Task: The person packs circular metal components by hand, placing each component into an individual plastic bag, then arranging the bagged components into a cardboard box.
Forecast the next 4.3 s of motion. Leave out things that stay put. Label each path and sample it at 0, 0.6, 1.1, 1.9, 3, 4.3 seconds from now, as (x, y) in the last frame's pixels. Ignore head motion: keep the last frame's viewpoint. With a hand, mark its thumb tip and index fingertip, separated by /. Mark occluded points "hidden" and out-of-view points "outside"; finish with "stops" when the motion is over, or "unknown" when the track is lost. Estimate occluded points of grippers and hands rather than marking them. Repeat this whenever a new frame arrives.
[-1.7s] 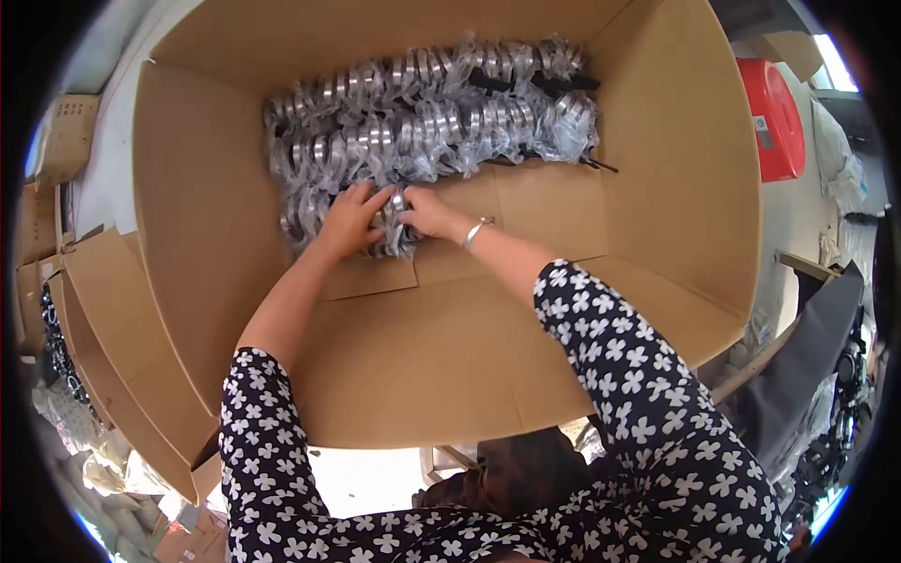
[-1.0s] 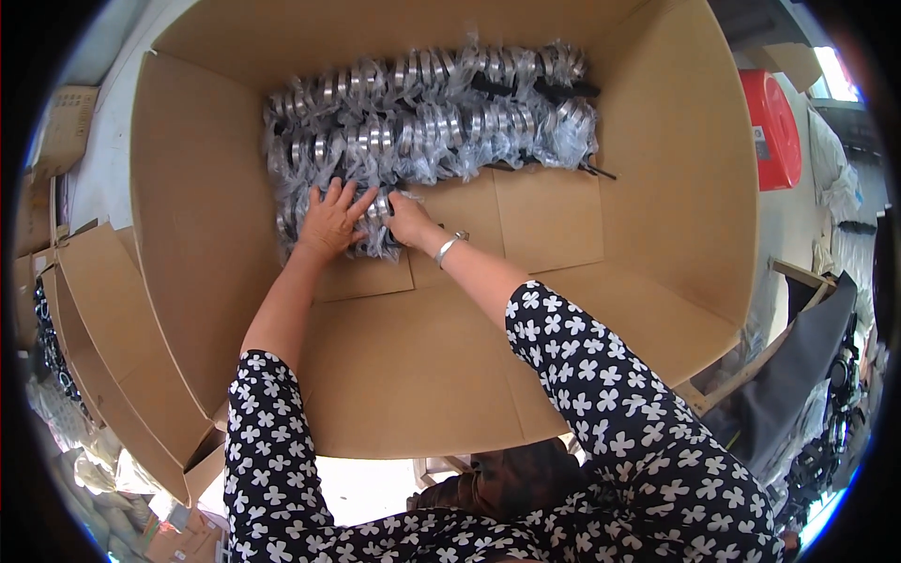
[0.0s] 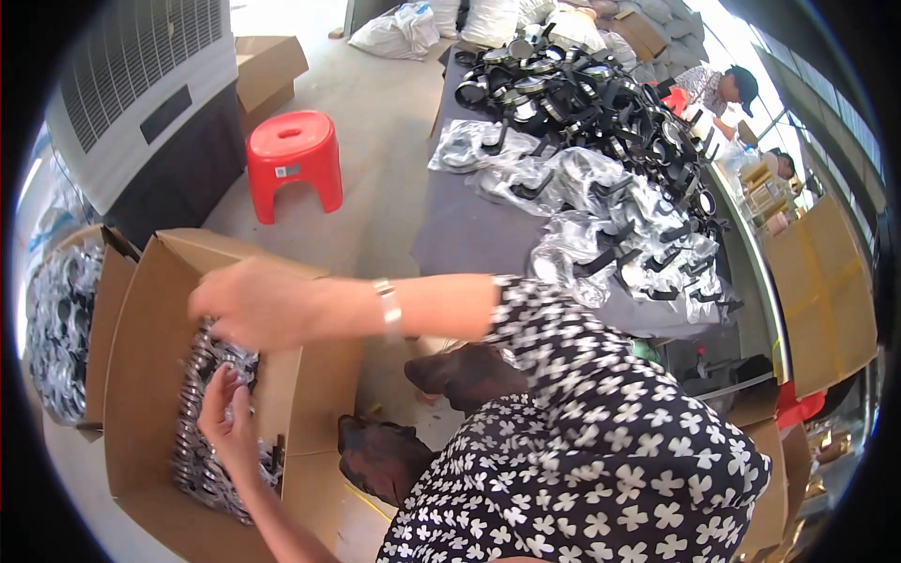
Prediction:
bunch of bagged metal rings: (465, 146) (466, 150) (504, 258) (505, 249) (502, 234) (501, 221)
left hand: (240, 390)/(227, 367) (405, 298)/(400, 275) (486, 235)/(474, 209) (480, 236)/(475, 198) (478, 231)/(470, 194) (479, 228)/(464, 185)
right hand: (222, 333)/(208, 317) (473, 161)/(473, 154) (477, 244)/(466, 240) (487, 176)/(484, 175) (512, 182)/(516, 178) (471, 186)/(464, 202)

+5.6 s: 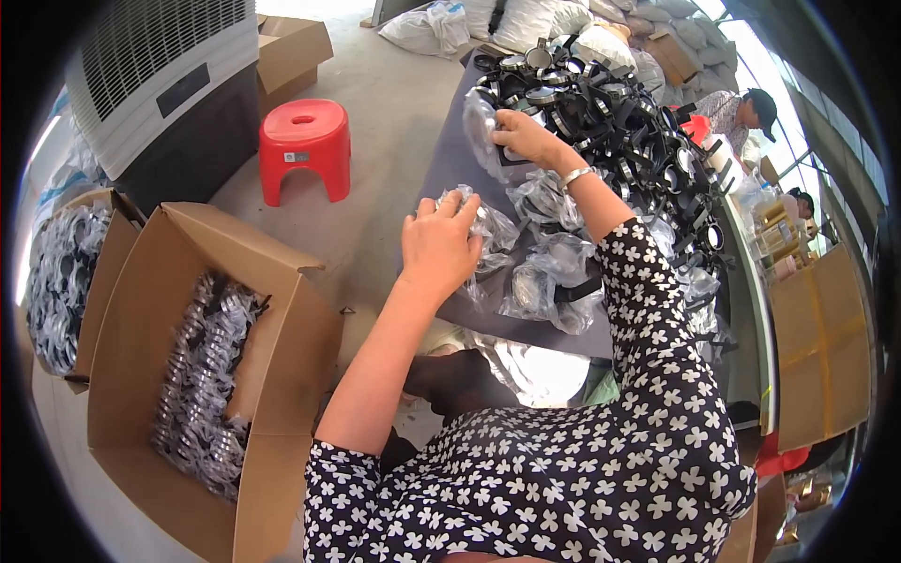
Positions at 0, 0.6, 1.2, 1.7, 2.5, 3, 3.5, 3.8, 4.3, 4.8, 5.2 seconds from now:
bunch of bagged metal rings: (481, 232) (487, 224) (485, 220) (286, 273) (238, 405) (254, 410) (251, 406) (236, 401) hidden hidden hidden
left hand: (471, 235)/(474, 199) (475, 236)/(478, 199) (485, 231)/(479, 195) (285, 276)/(262, 229) (240, 409)/(229, 395) (259, 417)/(237, 398) (261, 419)/(231, 395) (240, 422)/(212, 390) (251, 307)/(253, 293) (479, 291)/(477, 271) (524, 296)/(518, 250)
right hand: (490, 140)/(499, 137) (504, 224)/(482, 213) (501, 232)/(484, 209) (311, 263)/(291, 242) (243, 404)/(241, 403) (264, 410)/(259, 400) (264, 408)/(256, 394) (255, 385)/(248, 383) (248, 322)/(247, 310) (533, 306)/(539, 292) (508, 293)/(515, 284)

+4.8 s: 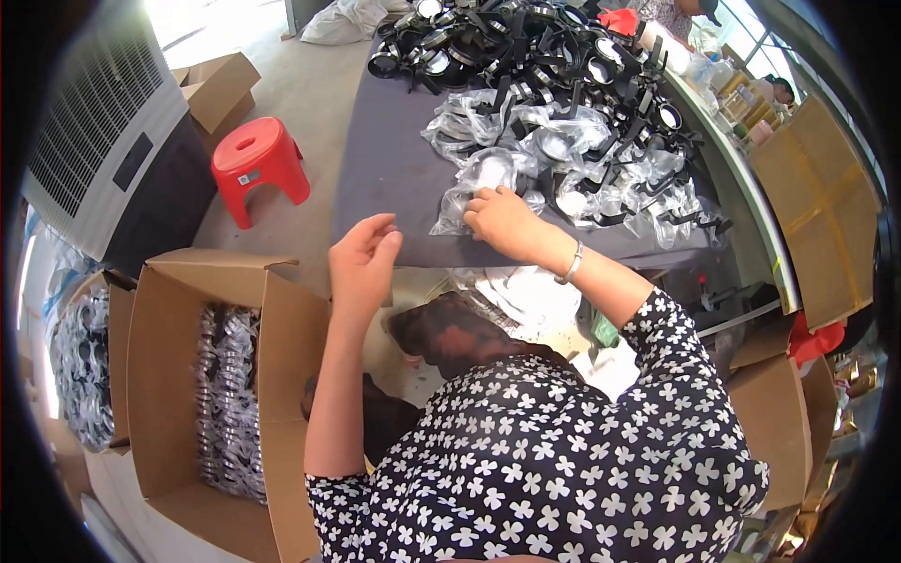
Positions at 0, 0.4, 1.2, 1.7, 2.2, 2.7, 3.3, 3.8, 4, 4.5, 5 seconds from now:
bunch of bagged metal rings: (459, 211) (437, 212) (442, 208) (415, 195) (413, 201) (440, 229) (439, 212) (437, 210) (436, 195) (442, 195) (441, 189)
left hand: (397, 235)/(393, 218) (447, 226)/(421, 186) (440, 217)/(432, 207) (423, 212)/(403, 192) (454, 250)/(454, 244) (438, 199)/(435, 185) (442, 203)/(425, 171) (436, 195)/(412, 153) (433, 193)/(410, 152) (431, 196)/(424, 160) (434, 199)/(428, 160)
right hand: (477, 236)/(478, 221) (440, 230)/(445, 220) (465, 210)/(462, 191) (435, 226)/(430, 213) (422, 214)/(432, 219) (488, 192)/(490, 185) (439, 120)/(446, 121) (442, 144)/(448, 138) (436, 186)/(447, 186) (505, 195)/(503, 194) (454, 181)/(457, 175)

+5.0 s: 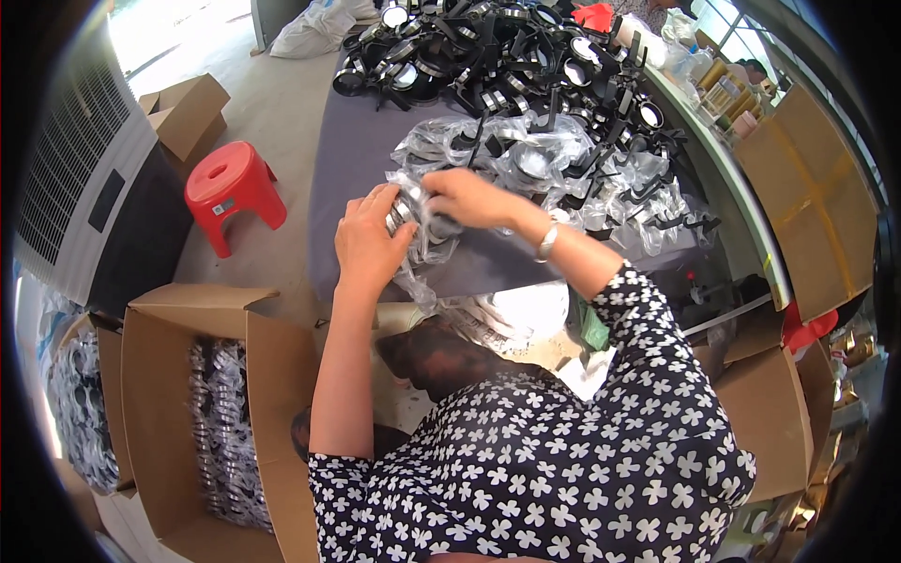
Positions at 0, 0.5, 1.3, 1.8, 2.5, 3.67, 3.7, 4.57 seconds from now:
bunch of bagged metal rings: (415, 218) (421, 224) (424, 216) (406, 220) (195, 414) (280, 412) (279, 412) hidden
left hand: (409, 227)/(400, 187) (409, 229)/(408, 187) (414, 231)/(410, 184) (402, 243)/(394, 189) (201, 421)/(165, 400) (284, 420)/(253, 403) (285, 422)/(254, 404) (257, 311)/(248, 290)
right hand: (429, 206)/(431, 198) (423, 154)/(425, 151) (427, 205)/(418, 200) (414, 225)/(402, 214) (195, 411)/(187, 407) (286, 410)/(277, 403) (288, 411)/(277, 404) (255, 251)/(242, 239)

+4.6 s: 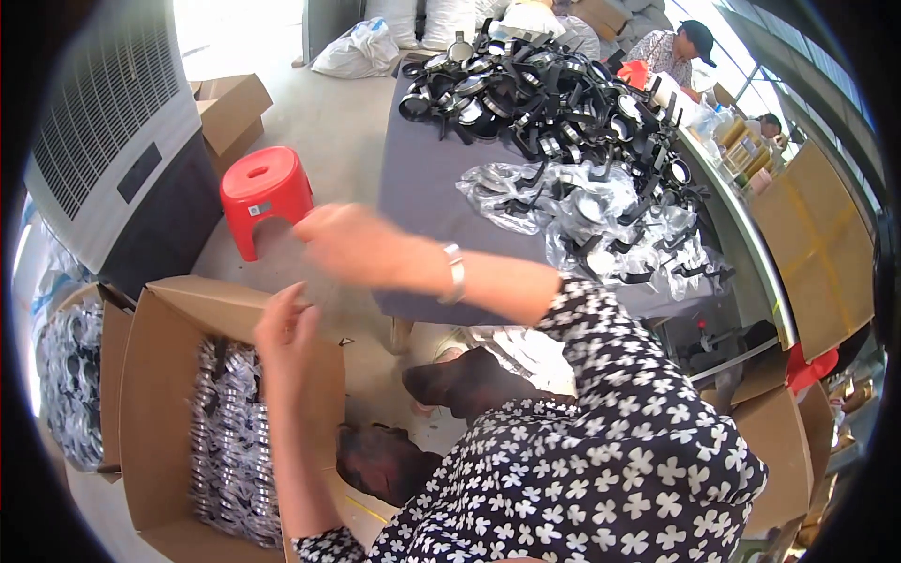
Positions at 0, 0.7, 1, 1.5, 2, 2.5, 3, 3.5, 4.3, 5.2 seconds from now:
bunch of bagged metal rings: (500, 201) (434, 209) (477, 276) (478, 267) (479, 266) (478, 264) (485, 262) (480, 257) (488, 255) (480, 248)
left hand: (303, 322)/(295, 299) (447, 263)/(415, 225) (484, 268)/(461, 223) (464, 260)/(454, 221) stops
right hand: (312, 259)/(298, 245) (449, 228)/(450, 217) (451, 245)/(443, 247) (456, 250)/(459, 254) (489, 202)/(492, 196) (460, 241)/(462, 247) (548, 181)/(545, 179) (461, 231)/(469, 230) (518, 180)/(517, 177) (466, 219)/(471, 223)

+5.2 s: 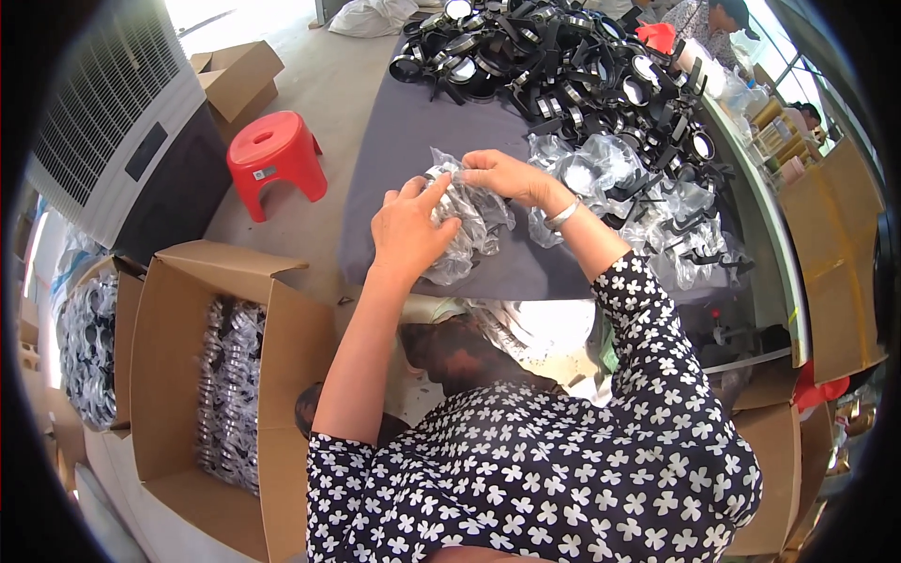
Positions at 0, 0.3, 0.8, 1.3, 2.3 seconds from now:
bunch of bagged metal rings: (460, 214) (454, 214) (450, 219) (197, 311) (289, 333)
left hand: (450, 223)/(443, 179) (445, 217)/(429, 169) (444, 220)/(431, 177) (195, 314)/(167, 284) (278, 331)/(268, 324)
right hand: (457, 182)/(465, 186) (450, 189)/(454, 187) (451, 197)/(438, 184) (188, 292)/(190, 287) (271, 317)/(287, 315)

